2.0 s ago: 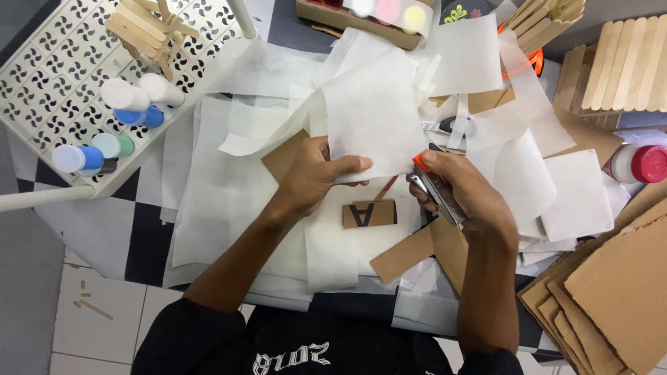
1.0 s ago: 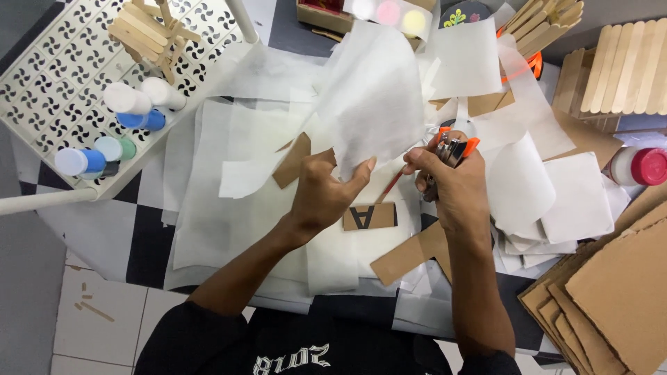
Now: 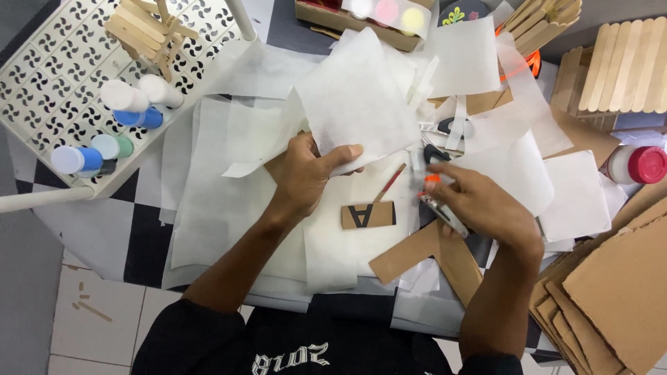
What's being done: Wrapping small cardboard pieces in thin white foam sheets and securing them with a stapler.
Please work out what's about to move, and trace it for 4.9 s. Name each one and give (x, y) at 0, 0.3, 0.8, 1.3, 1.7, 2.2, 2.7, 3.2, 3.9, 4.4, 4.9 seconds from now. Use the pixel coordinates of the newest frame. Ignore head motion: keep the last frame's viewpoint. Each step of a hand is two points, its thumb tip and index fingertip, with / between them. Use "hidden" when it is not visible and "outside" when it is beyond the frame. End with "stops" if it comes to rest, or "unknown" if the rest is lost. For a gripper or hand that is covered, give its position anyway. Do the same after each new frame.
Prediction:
cardboard piece wrapped in white foam sheet: (360, 109) (364, 112) (367, 115) (368, 115) (371, 120) (374, 125) (369, 116) (360, 110) (366, 121) (360, 121) (365, 130)
orange-tipped metal stapler: (442, 205) (448, 213) (458, 214) (443, 189) (433, 188) (440, 191) (446, 175) (417, 162) (430, 160) (406, 194) (412, 206)
left hand: (370, 144)/(358, 136) (373, 151)/(363, 142) (367, 156)/(368, 150) (374, 155)/(365, 147) (377, 163)/(367, 153) (376, 166)/(370, 157) (376, 156)/(367, 144) (382, 157)/(371, 136) (380, 177)/(368, 155) (374, 173)/(361, 154) (383, 181)/(373, 167)
right hand: (428, 180)/(429, 170) (435, 183)/(424, 178) (440, 185)/(412, 180) (433, 168)/(418, 162) (425, 164)/(415, 171) (417, 166)/(413, 175) (446, 155)/(418, 160) (395, 156)/(428, 130) (416, 151)/(435, 129) (401, 166)/(389, 177) (397, 177)/(396, 194)

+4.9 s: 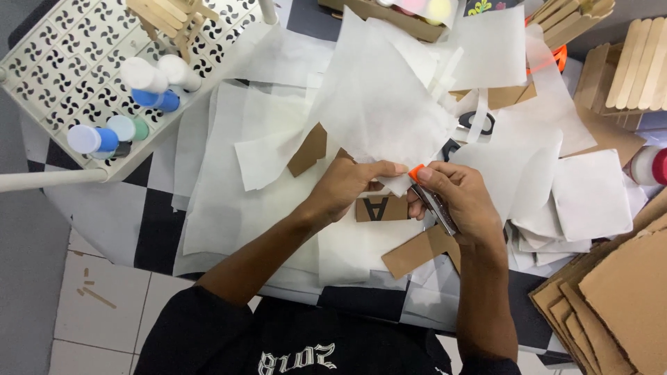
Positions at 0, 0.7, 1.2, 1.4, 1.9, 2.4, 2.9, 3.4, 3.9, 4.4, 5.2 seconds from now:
orange-tipped metal stapler: (432, 200) (437, 189) (448, 195) (436, 197) (432, 202) (437, 202) (442, 203) (439, 202) (439, 204) (432, 202) (433, 201)
right hand: (419, 170)/(416, 188) (431, 169)/(421, 166) (443, 164)/(426, 153) (427, 170)/(420, 148) (417, 175)/(411, 183) (420, 173)/(412, 180) (429, 171)/(425, 160) (425, 171)/(426, 159) (427, 172)/(435, 161) (420, 173)/(431, 166) (421, 175)/(436, 167)

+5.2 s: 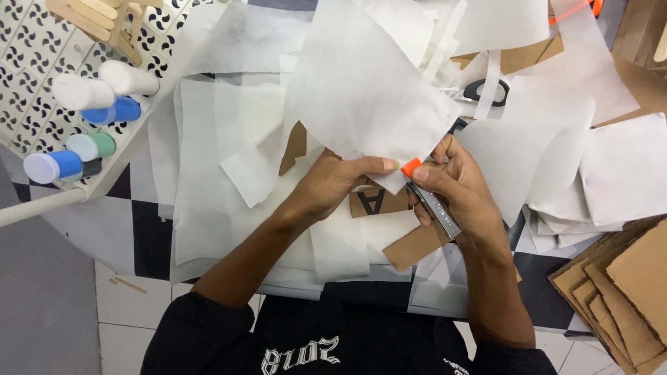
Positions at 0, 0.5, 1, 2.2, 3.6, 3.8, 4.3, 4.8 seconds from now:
cardboard piece wrapped in white foam sheet: (380, 112) (381, 113) (383, 109) (473, 101) (380, 94) (384, 80) (372, 58) (369, 51)
orange-tipped metal stapler: (430, 201) (430, 202) (447, 204) (541, 179) (504, 214) (463, 222) (430, 218) (430, 218)
black-handled scissors: (469, 100) (469, 100) (469, 100) (469, 100) (469, 100) (469, 100) (469, 100) (480, 130)
left hand: (397, 172)/(385, 149) (406, 171)/(394, 149) (407, 153)/(395, 144) (372, 124)/(399, 149) (326, 123)/(341, 118) (330, 133)/(340, 108) (328, 156)/(321, 98) (328, 153)/(315, 93)
right hand: (414, 173)/(434, 159) (406, 176)/(431, 161) (430, 172)/(445, 159) (493, 146)/(531, 119) (450, 167)/(464, 145) (458, 167)/(463, 163) (468, 140)/(470, 97) (480, 160)/(473, 113)

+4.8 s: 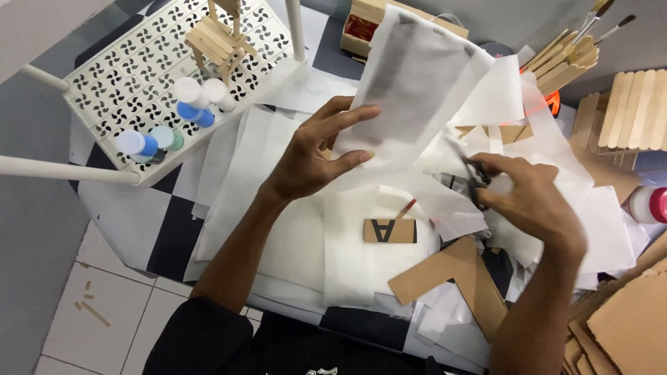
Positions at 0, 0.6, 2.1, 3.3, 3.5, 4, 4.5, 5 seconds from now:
cardboard piece wrapped in white foam sheet: (415, 89) (406, 87) (439, 119) (452, 133) (452, 137) (422, 110) (431, 136) (426, 162)
black-handled scissors: (475, 177) (546, 205) (458, 216) (438, 207) (441, 210) (466, 188) (505, 191) (505, 191)
white foam sheet offcut: hidden hidden hidden (419, 230) (421, 230) (432, 219) stops
left hand: (371, 158)/(374, 110) (370, 153)/(364, 100) (390, 189)/(398, 129) (401, 206)/(417, 143) (403, 209)/(419, 143) (382, 142)/(387, 126) (400, 163)/(367, 140) (402, 166)/(398, 145)
right hand: (477, 194)/(471, 160) (565, 278)/(512, 199) (481, 240)/(457, 207) (459, 229)/(450, 219) (460, 230)/(450, 222) (475, 211)/(462, 186) (456, 173)/(465, 166) (453, 176)/(450, 167)

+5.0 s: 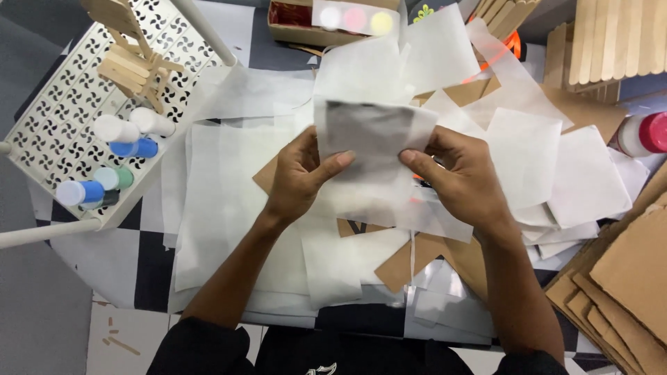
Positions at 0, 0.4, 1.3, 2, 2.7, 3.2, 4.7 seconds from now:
cardboard piece wrapped in white foam sheet: (373, 146) (361, 140) (356, 134) (372, 142) (370, 133) (375, 114) (378, 112)
left hand: (349, 155)/(342, 133) (347, 158)/(340, 139) (336, 152)/(324, 127) (344, 153)/(343, 145) (348, 153)/(346, 152) (349, 161)/(344, 157) (348, 154)/(344, 142)
right hand: (403, 155)/(399, 146) (414, 135)/(428, 137) (406, 150)/(408, 134) (414, 146)/(405, 138) (410, 155)/(414, 148) (410, 147)/(438, 121) (425, 131)/(448, 118)

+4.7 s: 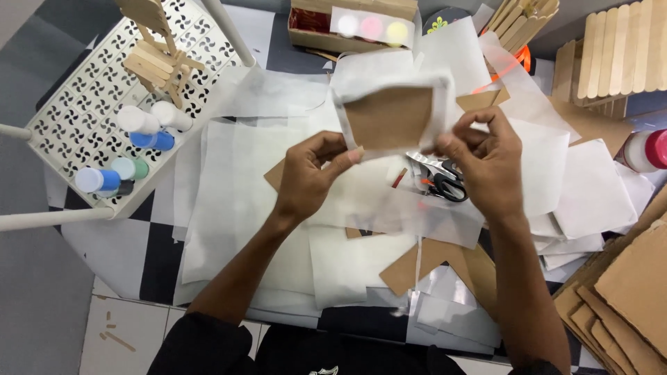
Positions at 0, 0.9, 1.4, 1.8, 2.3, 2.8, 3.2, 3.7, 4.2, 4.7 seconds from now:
cardboard piece wrapped in white foam sheet: (391, 117) (360, 85) (366, 84) (369, 88) (348, 77) (386, 136) (392, 203) (363, 174) (385, 146) (356, 143)
orange-tipped metal stapler: (438, 186) (438, 186) (438, 186) (428, 191) (435, 171) (418, 206) (421, 174) (447, 179) (462, 181) (441, 178)
black-handled scissors: (442, 177) (438, 166) (437, 167) (444, 159) stops
left hand: (360, 156)/(357, 144) (346, 131)/(343, 130) (350, 130)/(348, 127) (353, 133)/(350, 129) (339, 129)/(336, 123) (360, 164)/(363, 154) (365, 182)/(368, 175) (402, 154)/(412, 160) (381, 238)/(401, 172) (366, 171)/(370, 146)
right hand: (436, 137)/(458, 125) (458, 182)/(455, 155) (452, 177)/(443, 170) (425, 209)/(430, 179) (424, 190)/(424, 156) (404, 175)/(397, 169) (400, 182)/(391, 170) (411, 168)/(444, 150) (432, 159)/(465, 156) (406, 164)/(440, 155)

